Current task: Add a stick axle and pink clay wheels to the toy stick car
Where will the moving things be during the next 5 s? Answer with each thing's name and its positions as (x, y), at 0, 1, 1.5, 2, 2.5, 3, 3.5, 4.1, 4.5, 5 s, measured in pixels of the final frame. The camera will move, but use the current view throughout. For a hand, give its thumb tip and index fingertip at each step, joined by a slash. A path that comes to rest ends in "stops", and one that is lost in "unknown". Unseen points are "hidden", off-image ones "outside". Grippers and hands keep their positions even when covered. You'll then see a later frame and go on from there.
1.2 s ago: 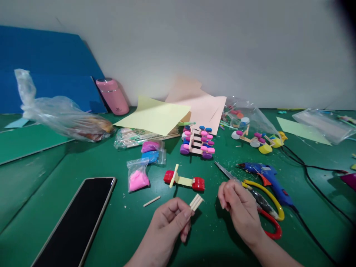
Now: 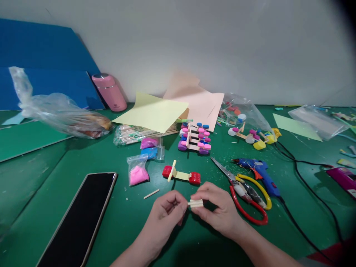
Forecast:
bundle of short wooden sticks: (196, 203) (191, 209) (190, 207) (194, 202) (196, 204) (197, 201) (195, 202) (200, 203) (214, 204) (219, 205)
left hand: (189, 201)/(186, 213) (196, 206)/(192, 213) (192, 203)/(187, 214) (188, 200)/(186, 210) (191, 202)/(189, 212) (187, 196)/(189, 209) (189, 199)/(187, 211) (194, 199)/(192, 212) (208, 201)/(209, 213) (210, 204)/(215, 209)
right hand: (194, 210)/(190, 201) (190, 215)/(183, 205) (191, 213)/(186, 205) (195, 208)/(192, 200) (195, 210)/(190, 201) (196, 207)/(191, 199) (199, 208)/(195, 202) (211, 202)/(206, 198) (271, 179)/(274, 171) (264, 180)/(265, 176)

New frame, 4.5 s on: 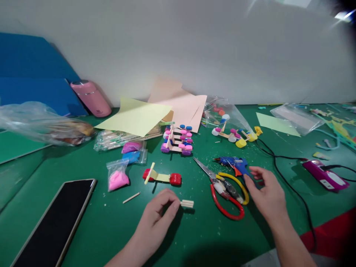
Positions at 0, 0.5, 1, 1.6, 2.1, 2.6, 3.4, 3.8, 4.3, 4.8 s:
bundle of short wooden sticks: (187, 204) (192, 205) (189, 206) (184, 205) (183, 203) (182, 203) (182, 203) (182, 203) (179, 198) (178, 198)
blue hot glue gun: (238, 167) (239, 165) (221, 171) (212, 179) (210, 178) (210, 176) (210, 176) (209, 177) (211, 176) (206, 175)
left hand: (180, 202)/(181, 213) (184, 204)/(189, 209) (181, 209)/(186, 215) (176, 208)/(180, 213) (176, 207)/(180, 212) (176, 206)/(180, 211) (176, 205)/(180, 210) (176, 207)/(179, 211) (171, 202)/(176, 206) (172, 200)/(176, 204)
right hand: (246, 176)/(249, 169) (243, 177)/(245, 174) (223, 190)/(222, 184) (215, 196)/(216, 194) (213, 192)/(210, 188) (213, 191)/(211, 189) (213, 191)/(211, 189) (213, 192)/(210, 189) (214, 192)/(214, 193) (209, 188)/(207, 187)

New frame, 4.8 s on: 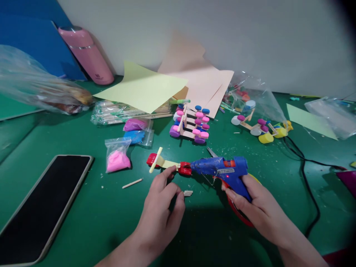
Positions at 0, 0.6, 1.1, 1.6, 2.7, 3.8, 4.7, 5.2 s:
bundle of short wooden sticks: (187, 194) (187, 194) (188, 193) (187, 194) (201, 199) (185, 187) stops
blue hot glue gun: (225, 171) (226, 171) (230, 173) (234, 176) (225, 173) (257, 199) stops
left hand: (179, 194)/(185, 200) (179, 194)/(183, 200) (179, 195)/(183, 200) (179, 195)/(183, 202) (207, 205)/(214, 207) (184, 192)/(191, 190) stops
right hand: (229, 189)/(224, 185) (229, 190)/(226, 186) (233, 192)/(233, 192) (237, 197)/(237, 198) (208, 201)/(215, 194) (253, 227)/(266, 245) (254, 225)/(264, 241) (253, 223)/(265, 243)

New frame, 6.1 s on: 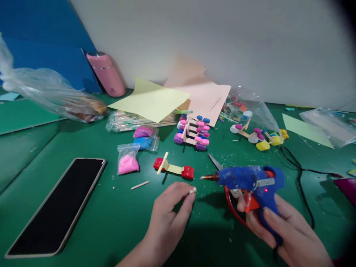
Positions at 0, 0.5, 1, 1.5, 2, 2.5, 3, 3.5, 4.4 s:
bundle of short wooden sticks: (192, 191) (195, 193) (204, 195) (202, 190) (195, 172) (192, 171) stops
blue hot glue gun: (253, 187) (253, 163) (250, 165) stops
left hand: (193, 196)/(199, 197) (198, 192)/(201, 204) (206, 194)/(208, 203) (204, 194)/(207, 202) (183, 189)/(180, 169) (184, 185)/(181, 167) (184, 185)/(183, 169) stops
right hand: (258, 205)/(248, 211) (257, 172)/(261, 167) (218, 207)/(218, 191) (205, 193)/(201, 185) (198, 175)/(193, 167) (196, 174)/(190, 166) (195, 174)/(190, 163) (196, 174)/(191, 165) (195, 174)/(189, 166)

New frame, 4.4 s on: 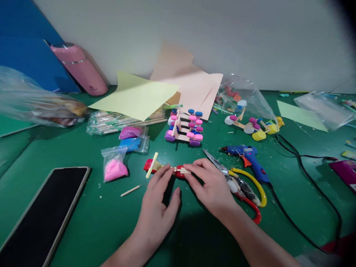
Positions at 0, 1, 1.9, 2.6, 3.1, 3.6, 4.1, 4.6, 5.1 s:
right hand: (188, 174)/(182, 166) (190, 174)/(182, 168) (186, 174)/(177, 169) (185, 175)/(177, 169) (185, 175)/(177, 169) (200, 167)/(192, 160) (187, 177)/(177, 172) (186, 177)/(177, 171) (188, 175)/(184, 166)

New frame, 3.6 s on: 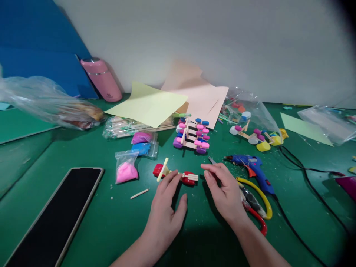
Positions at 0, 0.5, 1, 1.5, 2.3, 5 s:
left hand: (183, 194)/(183, 176) (182, 196)/(184, 177) (182, 194)/(184, 176) (182, 194)/(184, 176) (183, 193)/(183, 175) (117, 257)/(124, 238)
right hand: (208, 174)/(200, 166) (195, 183)/(186, 177) (195, 183)/(185, 177) (196, 181)/(192, 172) (198, 180)/(192, 171) (239, 178)/(243, 161)

